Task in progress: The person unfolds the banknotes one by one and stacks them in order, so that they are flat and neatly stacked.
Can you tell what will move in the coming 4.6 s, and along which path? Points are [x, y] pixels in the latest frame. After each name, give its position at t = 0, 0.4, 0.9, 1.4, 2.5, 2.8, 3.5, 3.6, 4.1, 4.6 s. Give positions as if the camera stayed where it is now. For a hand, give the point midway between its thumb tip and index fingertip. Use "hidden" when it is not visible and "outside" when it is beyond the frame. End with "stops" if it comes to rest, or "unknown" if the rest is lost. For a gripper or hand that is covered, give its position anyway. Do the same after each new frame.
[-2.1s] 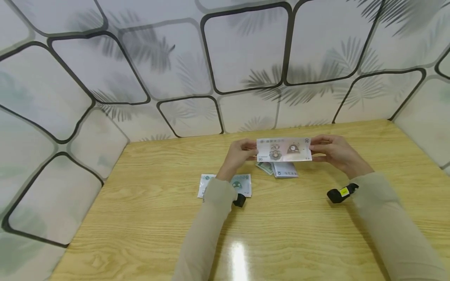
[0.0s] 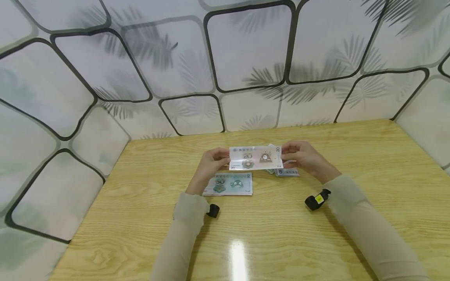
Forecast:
pale brown 20 banknote: [256, 158] [251, 160] [246, 163] [241, 165] [230, 171] [228, 175] [227, 181] stops
left hand: [231, 156] [226, 158] [221, 161] [216, 161] [206, 166] [205, 168] [203, 173] [202, 171] [211, 160] [221, 159]
right hand: [279, 155] [274, 156] [269, 159] [265, 160] [253, 166] [250, 170] [249, 174] [250, 172] [263, 157] [274, 153]

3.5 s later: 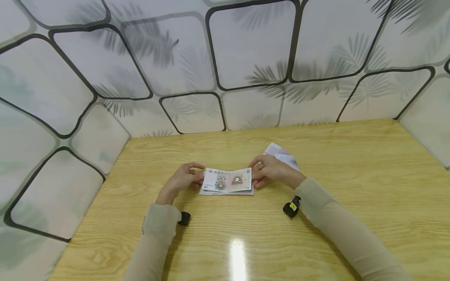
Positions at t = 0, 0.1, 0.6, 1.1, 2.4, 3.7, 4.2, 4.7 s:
left hand: [204, 172] [203, 170] [212, 159] [222, 158] [245, 157] [270, 162] [277, 164] [280, 163]
right hand: [250, 173] [252, 171] [264, 156] [276, 152] [294, 152] stops

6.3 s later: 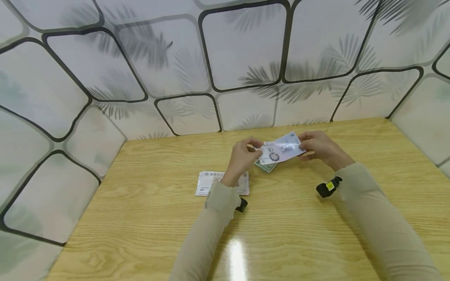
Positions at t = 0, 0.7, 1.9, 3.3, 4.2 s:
blue 10 banknote: [281, 149] [272, 147] [257, 152] [240, 161] [232, 167]
left hand: [262, 149] [248, 144] [233, 150] [217, 159] [209, 164]
right hand: [295, 144] [293, 143] [279, 151] [262, 160] [254, 167]

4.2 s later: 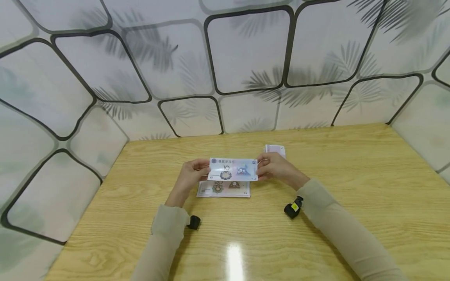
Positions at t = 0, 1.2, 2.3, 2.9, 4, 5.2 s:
blue 10 banknote: [233, 169] [227, 177] [223, 183] [233, 182] stops
left hand: [211, 166] [206, 173] [204, 174] [215, 166] [234, 159] [254, 155]
right hand: [255, 169] [249, 175] [249, 176] [265, 165] [286, 155] [289, 153]

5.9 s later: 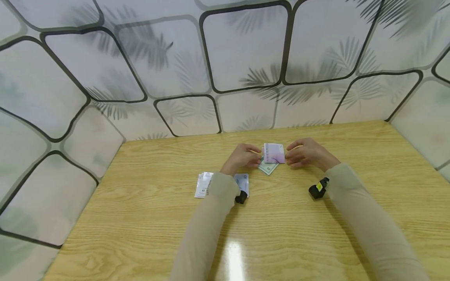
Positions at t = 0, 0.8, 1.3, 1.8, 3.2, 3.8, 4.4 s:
purple 5 banknote: [274, 153] [270, 157] [272, 160] [267, 155] [259, 151] [255, 153] [248, 156]
left hand: [261, 155] [259, 157] [257, 161] [250, 153] [238, 152] [235, 154] [228, 156]
right hand: [285, 152] [284, 150] [284, 151] [284, 148] [278, 148] [275, 150] [269, 155]

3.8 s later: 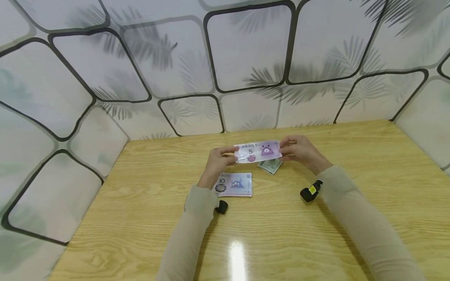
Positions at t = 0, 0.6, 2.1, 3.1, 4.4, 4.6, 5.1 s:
purple 5 banknote: [258, 152] [251, 155] [238, 165] [230, 178] [233, 183] stops
left hand: [238, 153] [231, 156] [217, 164] [210, 174] [216, 160] [223, 159] [238, 159]
right hand: [278, 149] [272, 154] [259, 165] [250, 174] [279, 154] [281, 153] [284, 153]

